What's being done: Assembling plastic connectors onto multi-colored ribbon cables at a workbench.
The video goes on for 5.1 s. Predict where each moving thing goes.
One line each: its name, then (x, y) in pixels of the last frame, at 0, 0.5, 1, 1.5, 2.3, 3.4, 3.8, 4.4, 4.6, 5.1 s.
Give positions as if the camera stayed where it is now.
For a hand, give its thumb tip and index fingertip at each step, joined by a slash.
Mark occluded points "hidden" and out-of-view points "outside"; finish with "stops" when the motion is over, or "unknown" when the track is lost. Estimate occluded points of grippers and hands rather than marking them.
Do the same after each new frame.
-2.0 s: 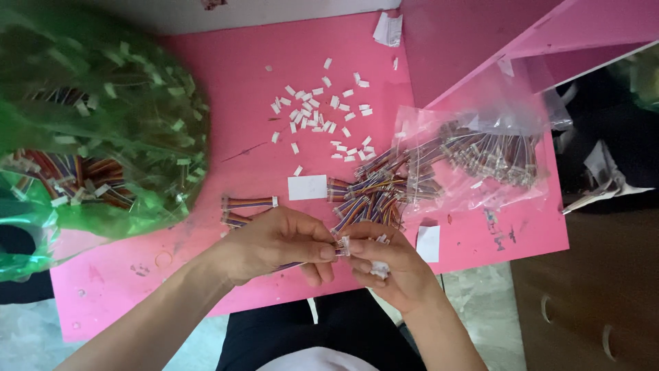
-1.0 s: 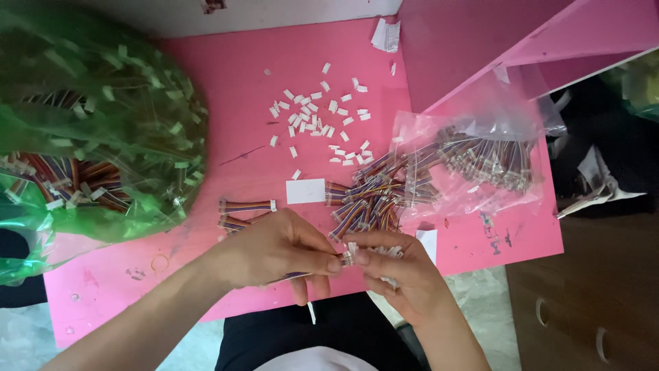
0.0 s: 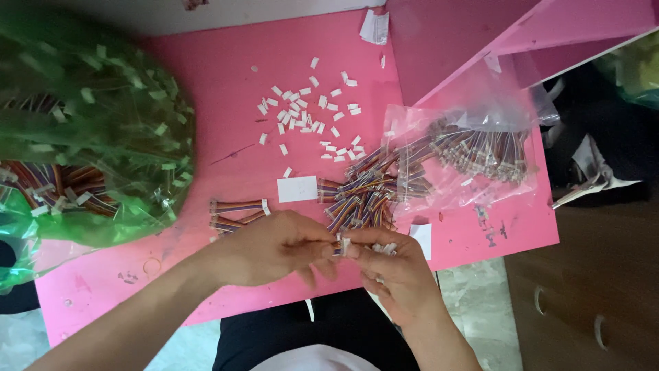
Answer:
multi-colored ribbon cable: (314, 255) (314, 260) (312, 249) (319, 226) (281, 218) (256, 216) stops
multi-colored ribbon cable: hidden hidden hidden hidden hidden (329, 220) (334, 265) (326, 254) (322, 252) (319, 251)
handful of white plastic connectors: (383, 257) (375, 255) (373, 251) (380, 247) (387, 252) (368, 256) (383, 252) (381, 252) (381, 256) (385, 260)
white plastic connector: (345, 246) (339, 244) (339, 238) (347, 227) (305, 219) hidden hidden hidden hidden hidden
left hand: (331, 248)/(332, 262) (325, 250)/(325, 265) (320, 247)/(314, 248) (331, 238)/(332, 226) (295, 228)/(294, 222) (336, 210)/(347, 214) (353, 247)/(364, 252) (342, 254)/(353, 260) (335, 249)/(348, 253) (336, 245)/(345, 254)
right hand: (355, 252)/(350, 239) (345, 249)/(339, 238) (342, 246)/(340, 235) (352, 236)/(347, 223) (368, 229)/(365, 225) (335, 254)/(333, 257) (362, 223)/(352, 227) (359, 237)/(346, 224) (358, 248)/(350, 242) (359, 245)/(346, 229)

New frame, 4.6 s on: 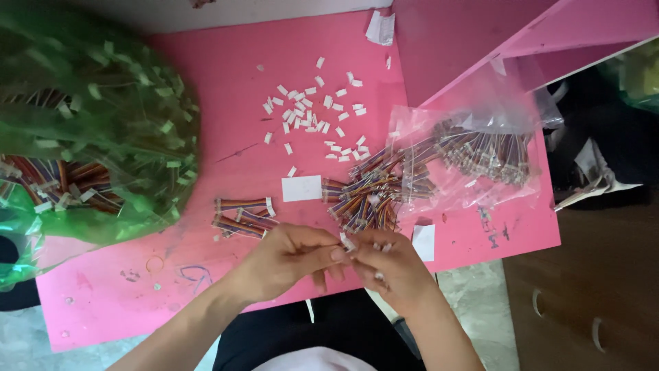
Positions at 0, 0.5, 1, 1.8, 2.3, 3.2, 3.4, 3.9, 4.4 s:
multi-colored ribbon cable: (323, 256) (320, 254) (313, 257) (312, 256) (312, 257) (316, 250) (317, 239) (318, 244) (307, 244)
handful of white plastic connectors: (381, 259) (385, 263) (390, 264) (389, 263) (388, 263) (385, 257) (379, 246) (379, 251) (368, 250)
white plastic connector: hidden (348, 243) (347, 247) (348, 249) (347, 250) (346, 247) (346, 235) (346, 240) (333, 238)
left hand: (336, 252)/(349, 256) (338, 248)/(346, 257) (334, 252)/(330, 267) (333, 255)/(327, 266) (332, 254)/(328, 266) (335, 254)/(325, 263) (334, 242)/(330, 255) (330, 248)/(332, 254) (321, 246)/(313, 260)
right hand: (358, 250)/(350, 245) (359, 248)/(346, 232) (363, 253)/(349, 238) (358, 253)/(349, 241) (359, 255)/(348, 241) (358, 249)/(350, 238) (347, 244)/(345, 233) (347, 249)/(344, 235) (337, 247)/(333, 233)

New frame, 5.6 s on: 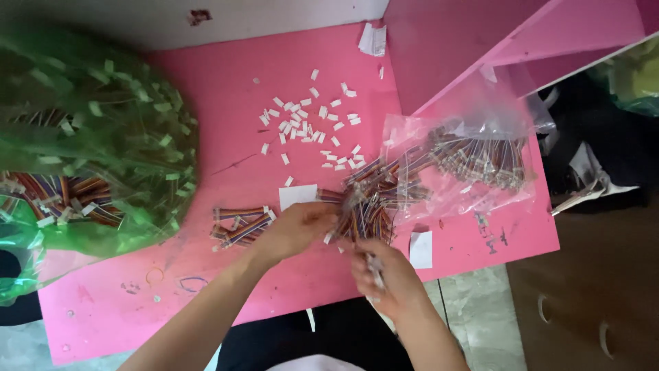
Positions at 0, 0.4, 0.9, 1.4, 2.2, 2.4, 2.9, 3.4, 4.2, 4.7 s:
multi-colored ribbon cable: (343, 216) (347, 222) (344, 224) (346, 266) (330, 239) (328, 246) (329, 262) (327, 256) (320, 250) (315, 258)
handful of white plastic connectors: (375, 271) (371, 277) (382, 268) (394, 258) (379, 257) (379, 258) (376, 270) (373, 279) (375, 274) (384, 272)
white plastic connector: hidden hidden hidden hidden hidden hidden hidden (354, 241) (348, 237) (345, 252)
left hand: (334, 221)/(340, 219) (349, 242)/(355, 244) (340, 201)/(356, 203) (362, 253)/(372, 260) (344, 230)/(355, 234) (335, 236)/(348, 243) (341, 259)/(350, 267) (336, 250)/(349, 255) (330, 245)/(344, 244) (332, 253)/(335, 266)
right hand: (364, 244)/(353, 251) (358, 252)/(357, 264) (344, 260)/(334, 273) (377, 222)/(367, 233) (387, 223)/(356, 215) (377, 231)/(363, 227) (366, 245)/(358, 233) (358, 247)/(346, 231) (356, 241)/(343, 230) (356, 257)/(347, 243)

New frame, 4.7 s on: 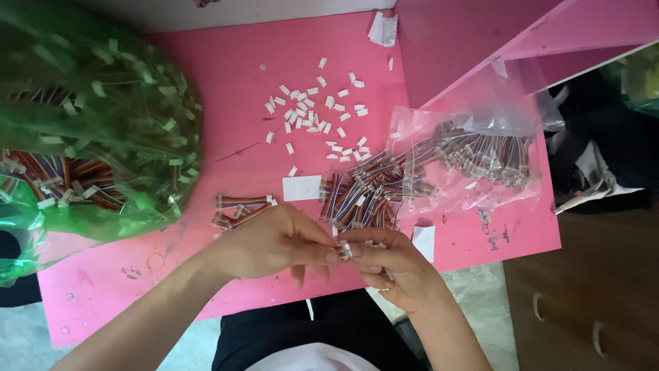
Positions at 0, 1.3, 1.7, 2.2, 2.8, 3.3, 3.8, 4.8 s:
multi-colored ribbon cable: (316, 255) (312, 251) (312, 252) (313, 252) (313, 256) (319, 234) (321, 240) (316, 256)
handful of white plastic connectors: (385, 270) (387, 270) (387, 267) (379, 250) (384, 269) (381, 271) (378, 272) (388, 270)
white plastic connector: (346, 249) (344, 246) (346, 247) (343, 248) (344, 249) (347, 229) (350, 233) (348, 254)
left hand: (334, 250)/(336, 263) (328, 253)/(325, 265) (330, 253)/(332, 260) (329, 255)/(331, 265) (331, 261)/(328, 270) (335, 241)/(341, 246) (338, 246)/(349, 246) (337, 259)/(335, 272)
right hand: (357, 255)/(348, 240) (359, 247)/(348, 235) (362, 251)/(352, 234) (354, 251)/(347, 240) (357, 249)/(348, 239) (359, 232)/(351, 233) (363, 230)/(348, 230) (361, 256)/(352, 243)

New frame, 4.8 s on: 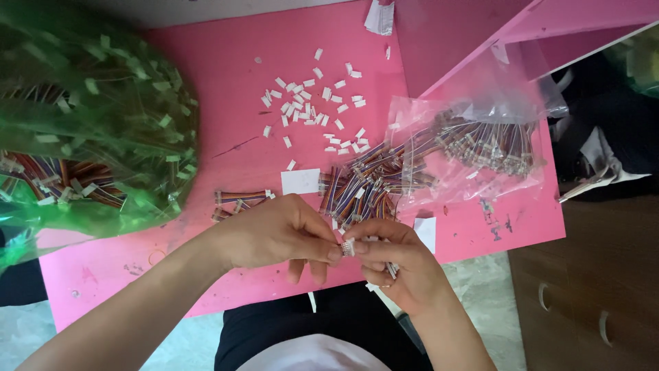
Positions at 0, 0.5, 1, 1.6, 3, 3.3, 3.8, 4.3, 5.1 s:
multi-colored ribbon cable: (316, 250) (313, 251) (314, 257) (311, 249) (327, 220) (329, 216) (322, 220) (259, 213) (244, 223)
multi-colored ribbon cable: hidden hidden hidden hidden hidden hidden hidden (372, 204) (329, 206)
handful of white plastic connectors: (390, 264) (385, 254) (383, 250) (375, 250) (377, 229) (377, 227) (370, 230) hidden hidden
white plastic connector: (349, 247) (348, 248) (350, 254) (341, 248) (351, 218) (351, 218) (344, 223) hidden hidden
left hand: (338, 254)/(335, 266) (336, 253)/(334, 264) (332, 260)/(334, 268) (329, 248)/(321, 260) (338, 230)/(335, 213) (332, 226)/(333, 208) (330, 233)/(330, 217) (287, 206)/(281, 200) (324, 189)/(336, 185)
right hand: (363, 249)/(353, 237) (362, 252)/(353, 237) (363, 257)/(353, 244) (343, 254)/(345, 244) (356, 230)/(353, 220) (356, 229)/(354, 217) (349, 230)/(345, 220) (378, 217)/(373, 213) (334, 236)/(330, 238)

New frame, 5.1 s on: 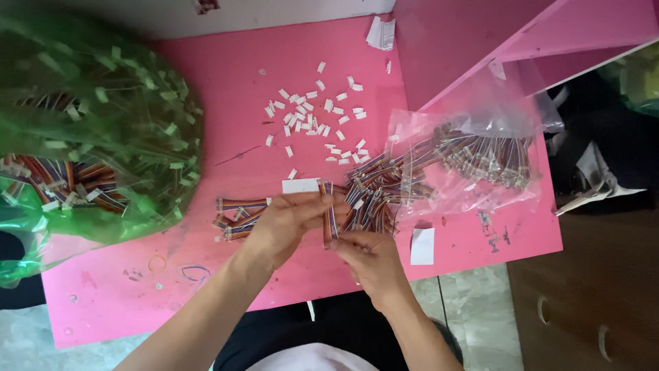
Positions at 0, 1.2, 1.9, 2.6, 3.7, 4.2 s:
multi-colored ribbon cable: (329, 215) (336, 253) (321, 246) (320, 249) (316, 246) (308, 249)
handful of white plastic connectors: hidden (398, 258) (376, 262) (396, 265) stops
left hand: (325, 199)/(337, 196) (346, 246)/(355, 252) (335, 232)/(346, 238) (333, 245)/(335, 258) stops
right hand: (334, 245)/(330, 247) (378, 230)/(365, 216) (376, 230)/(372, 213) (370, 239)/(363, 224) (367, 243)/(357, 231) (370, 246)/(359, 232)

